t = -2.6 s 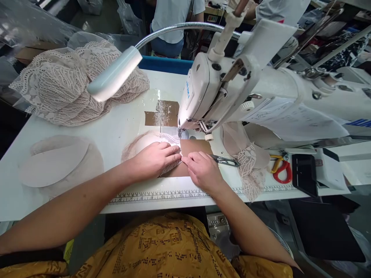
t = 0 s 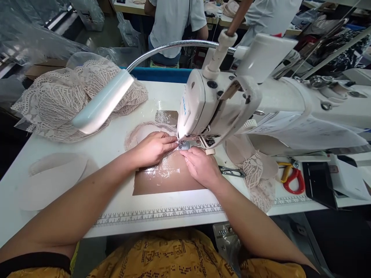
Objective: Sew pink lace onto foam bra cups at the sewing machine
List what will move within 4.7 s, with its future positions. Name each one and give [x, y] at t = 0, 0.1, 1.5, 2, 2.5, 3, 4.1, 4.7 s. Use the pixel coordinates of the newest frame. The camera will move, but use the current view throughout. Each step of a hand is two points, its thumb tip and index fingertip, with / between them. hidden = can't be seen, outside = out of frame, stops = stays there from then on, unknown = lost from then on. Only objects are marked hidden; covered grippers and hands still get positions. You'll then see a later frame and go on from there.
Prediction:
foam bra cup with pink lace: [151, 139] [151, 139] [159, 168] [159, 169] [160, 162] [160, 163] [158, 150] [156, 146]
left hand: [168, 149]/[179, 145] [168, 149]/[179, 145] [172, 167]/[172, 162] [175, 168]/[176, 162] [175, 168]/[177, 164] [173, 168]/[179, 161] [174, 155]/[180, 150] [173, 163]/[178, 154]

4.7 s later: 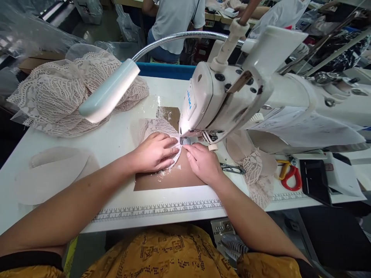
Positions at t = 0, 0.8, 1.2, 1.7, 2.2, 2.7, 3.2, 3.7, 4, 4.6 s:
left hand: [174, 159]/[179, 150] [174, 161]/[177, 156] [176, 161]/[181, 151] [175, 161]/[181, 151] [178, 158]/[180, 146] [176, 158]/[173, 159] [175, 163]/[180, 159] [175, 164]/[179, 162] [177, 160]/[181, 154] [174, 160]/[181, 152]
right hand: [190, 153]/[182, 146] [187, 157]/[178, 151] [189, 155]/[181, 151] [188, 159]/[179, 156] [190, 155]/[181, 149] [186, 156]/[182, 150] [184, 158]/[181, 160] [188, 157]/[179, 154] [188, 158]/[180, 155] [190, 154]/[181, 146]

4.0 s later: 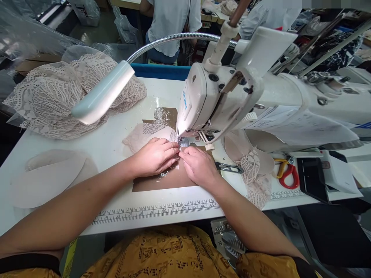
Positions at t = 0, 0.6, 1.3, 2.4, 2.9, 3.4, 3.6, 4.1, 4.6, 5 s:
foam bra cup with pink lace: [152, 140] [151, 139] [150, 138] [131, 136] [128, 136] stops
foam bra cup with pink lace: [52, 178] [52, 178] [52, 178] [52, 178] [52, 178] [95, 210] [119, 228] [166, 187] [160, 212] [166, 178]
left hand: [175, 161]/[179, 154] [171, 161]/[179, 153] [172, 160]/[178, 151] [156, 137]/[161, 131] [102, 155]/[106, 134] unknown
right hand: [185, 158]/[178, 155] [187, 154]/[179, 147] [188, 155]/[178, 148] [186, 154]/[177, 150] [186, 155]/[177, 150] [187, 156]/[178, 153] [187, 156]/[178, 152] [185, 165]/[185, 172] [188, 172]/[190, 180] [178, 173]/[178, 177]

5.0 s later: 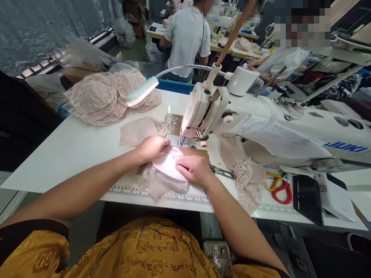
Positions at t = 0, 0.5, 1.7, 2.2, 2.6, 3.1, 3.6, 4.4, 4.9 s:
foam bra cup with pink lace: [166, 169] [168, 170] [163, 159] [162, 159] [161, 153] stops
left hand: [169, 146]/[167, 150] [177, 159]/[180, 155] [172, 150]/[177, 150] [174, 156]/[176, 153] [172, 146]/[173, 145] [171, 151]/[180, 150] [169, 154]/[179, 153] [161, 140]/[159, 139] [164, 143]/[165, 142]
right hand: [177, 165]/[176, 170] [181, 160]/[180, 157] [189, 153]/[182, 150] [188, 157]/[180, 156] [187, 154]/[179, 151] [188, 153]/[180, 150] [184, 152]/[179, 151] [176, 158]/[173, 157] [172, 163]/[171, 159]

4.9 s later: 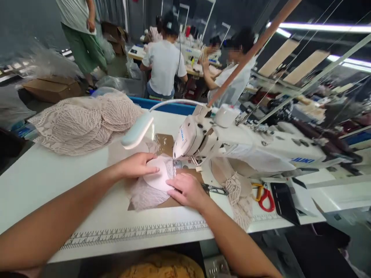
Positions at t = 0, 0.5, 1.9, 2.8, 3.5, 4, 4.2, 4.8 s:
left hand: [158, 170]/[157, 167] [159, 173]/[159, 169] [155, 148]/[157, 137] [153, 173]/[149, 172] [168, 176]/[170, 175] [165, 178]/[175, 175] [167, 177]/[174, 173] [166, 176]/[174, 170]
right hand: [167, 191]/[165, 184] [168, 192]/[165, 183] [164, 194]/[165, 187] [166, 197]/[166, 183] [171, 191]/[168, 185] [181, 178]/[173, 174] [180, 178]/[173, 174] [180, 176]/[174, 169]

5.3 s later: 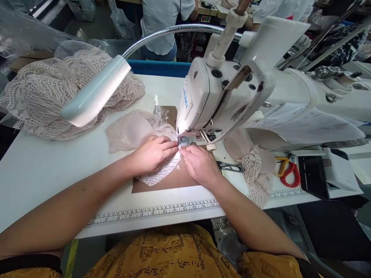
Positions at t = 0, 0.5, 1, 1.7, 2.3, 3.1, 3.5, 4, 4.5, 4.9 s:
foam bra cup with pink lace: [158, 154] [157, 149] [157, 146] [157, 145] [157, 144] [158, 144] [159, 143] [158, 141] [157, 137] [156, 136]
left hand: [170, 155]/[180, 148] [172, 151]/[177, 141] [172, 163]/[178, 151] [172, 159]/[178, 152] [172, 158]/[179, 151] [173, 160]/[178, 145] [173, 160]/[179, 149] [172, 157]/[180, 150] [170, 151]/[179, 148] [170, 148]/[177, 142]
right hand: [186, 156]/[179, 153] [186, 154]/[178, 148] [186, 157]/[177, 151] [188, 157]/[179, 152] [187, 160]/[178, 156] [190, 160]/[179, 158] [187, 166]/[178, 165] [186, 162]/[179, 161] [190, 156]/[179, 149] [190, 156]/[179, 149]

